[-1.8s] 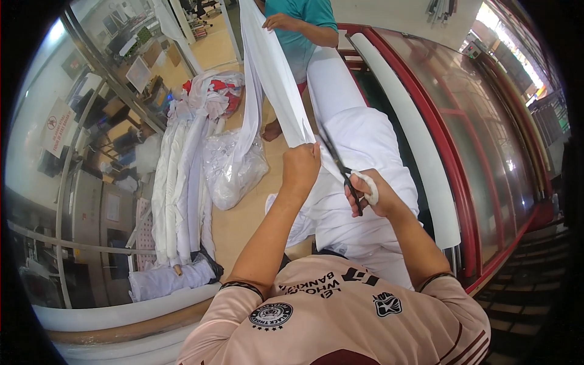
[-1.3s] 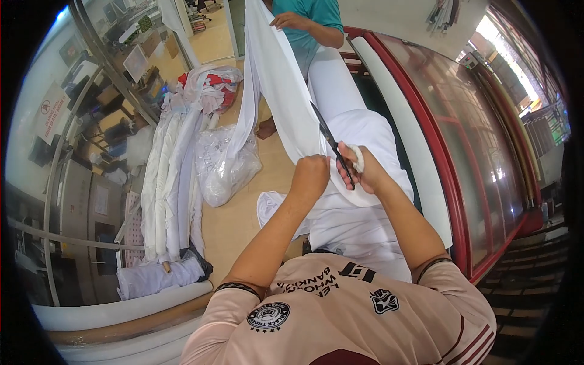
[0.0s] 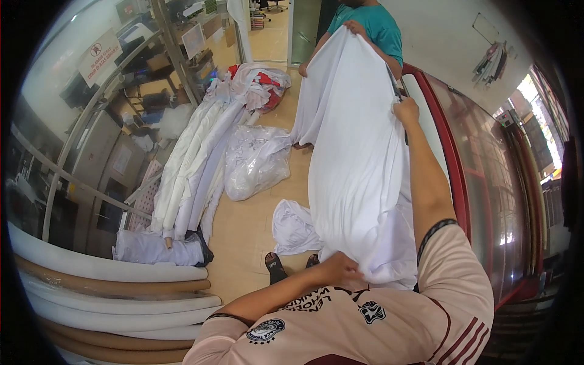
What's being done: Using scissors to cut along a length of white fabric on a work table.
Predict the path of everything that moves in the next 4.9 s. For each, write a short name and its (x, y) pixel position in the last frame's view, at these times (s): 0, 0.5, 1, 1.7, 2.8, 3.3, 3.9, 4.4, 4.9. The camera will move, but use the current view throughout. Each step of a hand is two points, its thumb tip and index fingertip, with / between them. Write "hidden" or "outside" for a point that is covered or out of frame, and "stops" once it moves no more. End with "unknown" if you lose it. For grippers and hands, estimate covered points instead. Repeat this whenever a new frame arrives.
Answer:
large black scissors with white-wrapped handle: (398, 95) (417, 170) (383, 208) (374, 203) (385, 196) (369, 140) (347, 64) (358, 86) (404, 161)
long white fabric sheet: (356, 164) (363, 149) (365, 165) (355, 157) (346, 158) (340, 160) (316, 147) (321, 152) (369, 165)
left hand: (357, 273)/(352, 272) (314, 173)/(318, 163) (385, 214)/(379, 218) (373, 204)/(372, 200) (363, 204)/(354, 210) (352, 249)/(339, 252) (261, 323)/(258, 324) (261, 308)/(264, 306) (280, 176)/(283, 182)
right hand: (396, 105)/(402, 104) (403, 185)/(410, 183) (371, 240)/(376, 236) (361, 225)/(369, 222) (388, 207)/(385, 222) (373, 126)/(370, 149) (342, 50)/(344, 71) (350, 98)/(357, 102) (393, 168)/(399, 167)

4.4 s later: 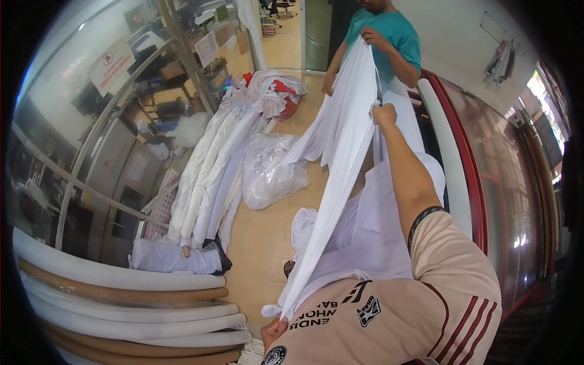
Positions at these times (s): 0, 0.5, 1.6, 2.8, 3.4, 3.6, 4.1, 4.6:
large black scissors with white-wrapped handle: (379, 95) (427, 172) (404, 209) (371, 78) (370, 115) (369, 105) (427, 175) (407, 239)
long white fabric sheet: (347, 164) (395, 177) (389, 176) (343, 161) (340, 191) (339, 187) (377, 189) (393, 184)
left hand: (286, 319)/(288, 317) (308, 190)/(311, 196) (395, 198)/(394, 204) (289, 332)/(288, 330) (288, 357)/(288, 349) (276, 336)/(278, 335) (305, 201)/(310, 192) (412, 220)/(402, 234)
right hand: (372, 107)/(378, 111) (417, 179)/(423, 178) (395, 232)/(395, 226) (371, 65)/(371, 82) (360, 127)/(370, 133) (360, 118)/(364, 120) (417, 183)/(419, 181) (389, 265)/(393, 256)

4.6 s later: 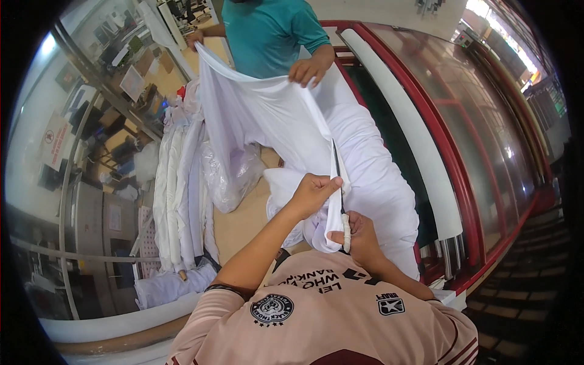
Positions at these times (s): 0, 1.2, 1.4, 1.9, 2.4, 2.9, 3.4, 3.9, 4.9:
large black scissors with white-wrapped handle: (342, 201) (282, 188) (259, 167) (222, 78) (231, 95) (265, 93) (300, 13) (366, 36) (303, 177)
long white fabric sheet: (306, 151) (272, 159) (269, 159) (254, 156) (263, 160) (251, 166) (301, 126) (352, 130) (284, 155)
left hand: (340, 179)/(337, 196) (295, 190)/(286, 203) (296, 203)/(287, 213) (267, 288)/(265, 292) (279, 336)/(277, 331) (256, 326)/(258, 325) (306, 131)/(322, 129) (451, 161)/(446, 173) (306, 192)/(299, 179)
right hand: (329, 234)/(334, 223) (312, 193)/(314, 214) (296, 157)/(299, 182) (242, 54)/(253, 71) (255, 67)/(263, 82) (279, 102)/(287, 106) (311, 25)/(318, 27) (391, 57)/(399, 54) (321, 192)/(327, 186)

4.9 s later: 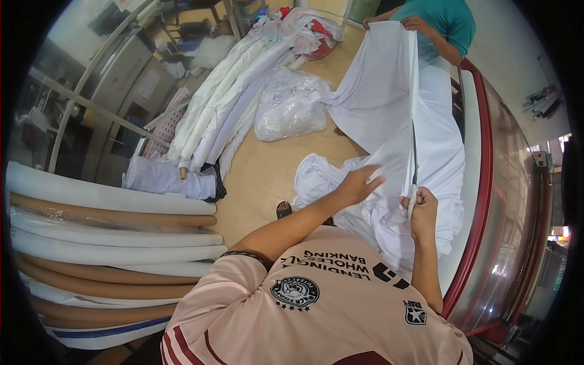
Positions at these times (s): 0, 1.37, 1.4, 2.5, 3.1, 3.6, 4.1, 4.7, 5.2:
large black scissors with white-wrapped handle: (415, 181) (417, 185) (417, 183) (473, 271) (465, 298) (471, 290) stops
long white fabric sheet: (392, 141) (439, 158) (438, 157) (418, 177) (402, 163) (430, 173) (375, 109) (379, 116) (379, 116)
left hand: (385, 186)/(384, 169) (398, 168)/(387, 173) (399, 170)/(387, 174) (363, 118)/(363, 123) (351, 98)/(348, 96) (407, 171)/(399, 179) (362, 142)/(362, 143) (211, 168)/(213, 171) (255, 129)/(250, 135)
right hand: (401, 197)/(409, 196) (426, 202)/(410, 212) (426, 198)/(410, 209) (465, 275)/(463, 276) (462, 296)/(463, 298) (458, 210)/(465, 205) (361, 125)/(367, 110) (286, 121)/(289, 115) (263, 96)/(280, 88)

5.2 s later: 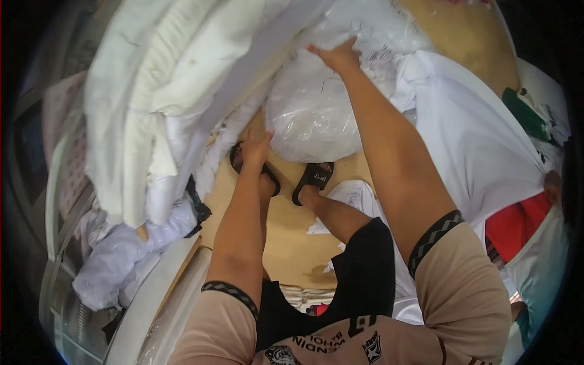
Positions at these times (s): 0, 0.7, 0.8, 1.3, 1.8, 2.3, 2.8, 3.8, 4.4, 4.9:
long white fabric sheet: (461, 155) (461, 155) (461, 155) (461, 155) (461, 155) (461, 155) (446, 336) outside hidden hidden
clear plastic bag of white cloth: (328, 96) (378, 115) (389, 118) (114, 83) (163, 56) stops
left hand: (272, 134)/(255, 133) (312, 190)/(304, 197) (297, 227)/(288, 230) unknown
right hand: (307, 50)/(358, 40) (430, 67)/(432, 57) (462, 69)/(459, 55) unknown

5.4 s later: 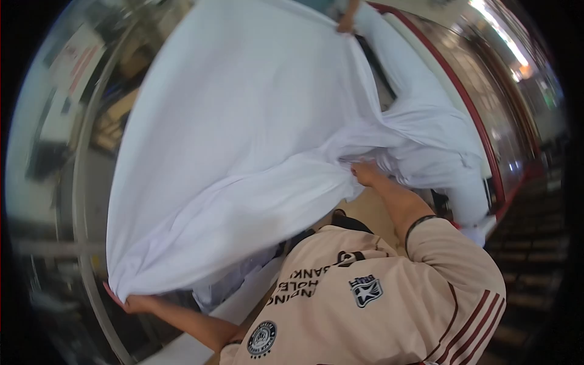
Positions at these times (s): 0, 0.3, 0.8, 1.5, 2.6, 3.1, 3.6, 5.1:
long white fabric sheet: (265, 146) (323, 126) (338, 119) (357, 95) (387, 97) (306, 103) (322, 107) (329, 108)
left hand: (121, 279)/(112, 272) (247, 242)/(233, 214) (94, 281)/(89, 284) (219, 181)/(204, 168) (288, 217)/(299, 201) (304, 208)/(303, 196) (121, 264)/(108, 252) (279, 249)/(281, 235)
right hand: (349, 175)/(347, 171) (250, 241)/(244, 239) (400, 203)/(388, 183) (390, 84)/(391, 94) (368, 130)/(368, 106) (384, 124)/(378, 107) (344, 80)/(344, 76) (335, 218)/(304, 170)

